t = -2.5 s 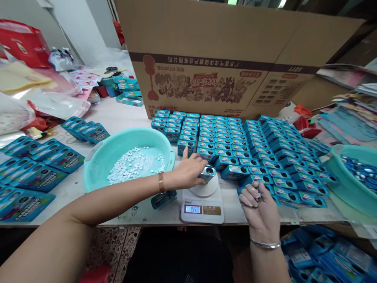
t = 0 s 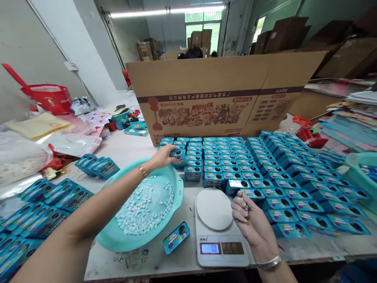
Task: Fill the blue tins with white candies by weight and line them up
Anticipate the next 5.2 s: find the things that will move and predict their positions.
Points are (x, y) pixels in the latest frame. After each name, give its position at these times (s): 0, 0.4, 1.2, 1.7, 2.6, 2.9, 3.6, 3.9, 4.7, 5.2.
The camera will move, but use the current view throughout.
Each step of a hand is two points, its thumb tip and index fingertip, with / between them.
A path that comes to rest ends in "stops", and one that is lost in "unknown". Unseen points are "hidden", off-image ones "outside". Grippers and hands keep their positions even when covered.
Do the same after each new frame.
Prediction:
blue tin: (177, 156) (176, 157) (177, 164) stops
blue tin: (177, 237) (177, 237) (177, 237) (183, 233) (219, 206) (218, 205) (216, 205) (220, 200) (219, 198) (216, 203)
handful of white candies: (245, 207) hidden hidden hidden (267, 215) (261, 203) (247, 193) hidden hidden hidden
left hand: (178, 160)/(179, 152) (172, 158)/(174, 152) (161, 179)/(159, 166) (183, 242)/(184, 219) (220, 218)/(208, 182) (192, 238)/(174, 212) (222, 215)/(212, 187) (228, 212)/(221, 187) (227, 209)/(220, 188) (230, 220)/(212, 181)
right hand: (238, 192)/(242, 196) (215, 172)/(215, 177) (175, 157)/(179, 160) (185, 146)/(190, 153) (266, 199)/(266, 202) (257, 186)/(261, 192) (244, 172)/(244, 181) (224, 184)/(229, 192) (221, 194)/(224, 195) (222, 192)/(227, 194)

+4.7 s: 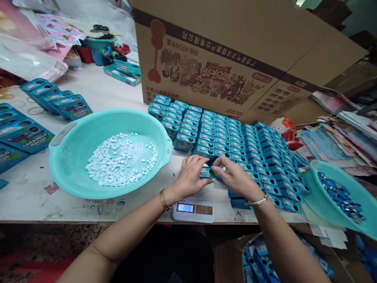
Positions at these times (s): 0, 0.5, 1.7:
left hand: (212, 181)/(210, 161) (214, 190)/(207, 154) (198, 179)/(195, 160)

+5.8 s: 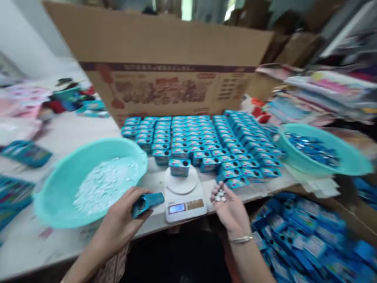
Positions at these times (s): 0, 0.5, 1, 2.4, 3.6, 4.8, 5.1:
blue tin: (147, 204) (136, 219) (146, 204) (143, 205) stops
handful of white candies: (220, 195) (205, 163) (193, 152) hidden hidden hidden hidden
left hand: (149, 209)/(150, 197) (133, 223)/(140, 210) (144, 210)/(149, 191) (145, 210)/(143, 193) (145, 212)/(140, 193) (144, 210)/(142, 195) (143, 212)/(143, 196)
right hand: (218, 182)/(220, 183) (201, 149)/(201, 153) (192, 140)/(191, 145) (181, 153)/(185, 160) (168, 148)/(168, 149) (84, 223)/(93, 210) (71, 211)/(82, 205)

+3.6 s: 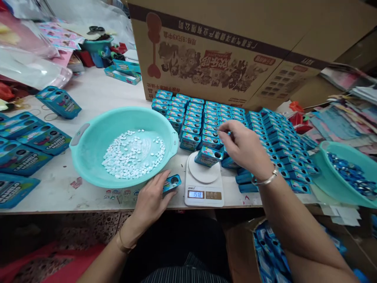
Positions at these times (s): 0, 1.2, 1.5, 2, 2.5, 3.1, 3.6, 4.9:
right hand: (217, 135)/(215, 137) (115, 182)/(124, 174) (109, 170)/(119, 167) (192, 128)/(191, 138) (220, 153)/(219, 154) (217, 148)/(219, 153) (217, 148)/(219, 153) (216, 152)/(215, 147)

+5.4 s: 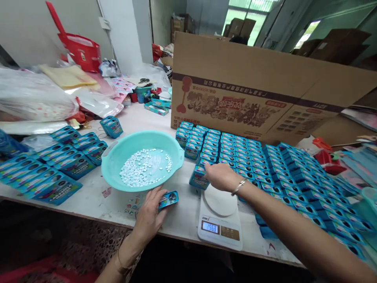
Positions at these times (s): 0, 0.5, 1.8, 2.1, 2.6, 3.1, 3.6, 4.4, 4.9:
blue tin: (200, 177) (188, 158) hidden hidden (194, 155) stops
blue tin: (168, 200) (170, 202) (223, 189) (223, 189) (223, 189) (228, 188) (228, 190) (229, 189) (192, 170)
right hand: (206, 176)/(207, 173) (196, 148)/(197, 151) (275, 206)/(283, 208) (273, 202)/(280, 207) (258, 173)/(258, 177) (256, 168)/(252, 177) (304, 198)/(308, 208) (306, 228)/(303, 238) (295, 226)/(294, 236)

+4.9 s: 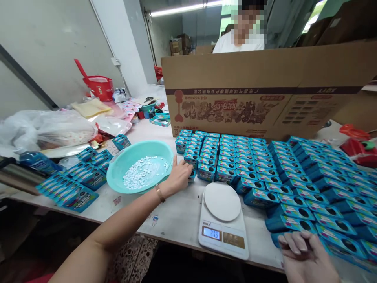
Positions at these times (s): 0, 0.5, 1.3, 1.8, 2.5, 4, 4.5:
blue tin: hidden hidden (95, 159) (102, 156) (118, 161) (225, 193) (223, 191)
handful of white candies: hidden hidden hidden hidden (148, 176) (274, 197) (261, 184)
left hand: (188, 176)/(193, 174) (153, 175)/(142, 159) (108, 165)/(110, 164) (109, 153)/(104, 149) (122, 160)/(120, 155) (207, 197)/(199, 176) (228, 200)/(221, 176)
right hand: (301, 228)/(303, 241) (186, 183)/(190, 181) (129, 192)/(134, 192) (137, 203)/(142, 201) (137, 170)/(140, 173) (272, 182)/(276, 188) (262, 168)/(262, 176)

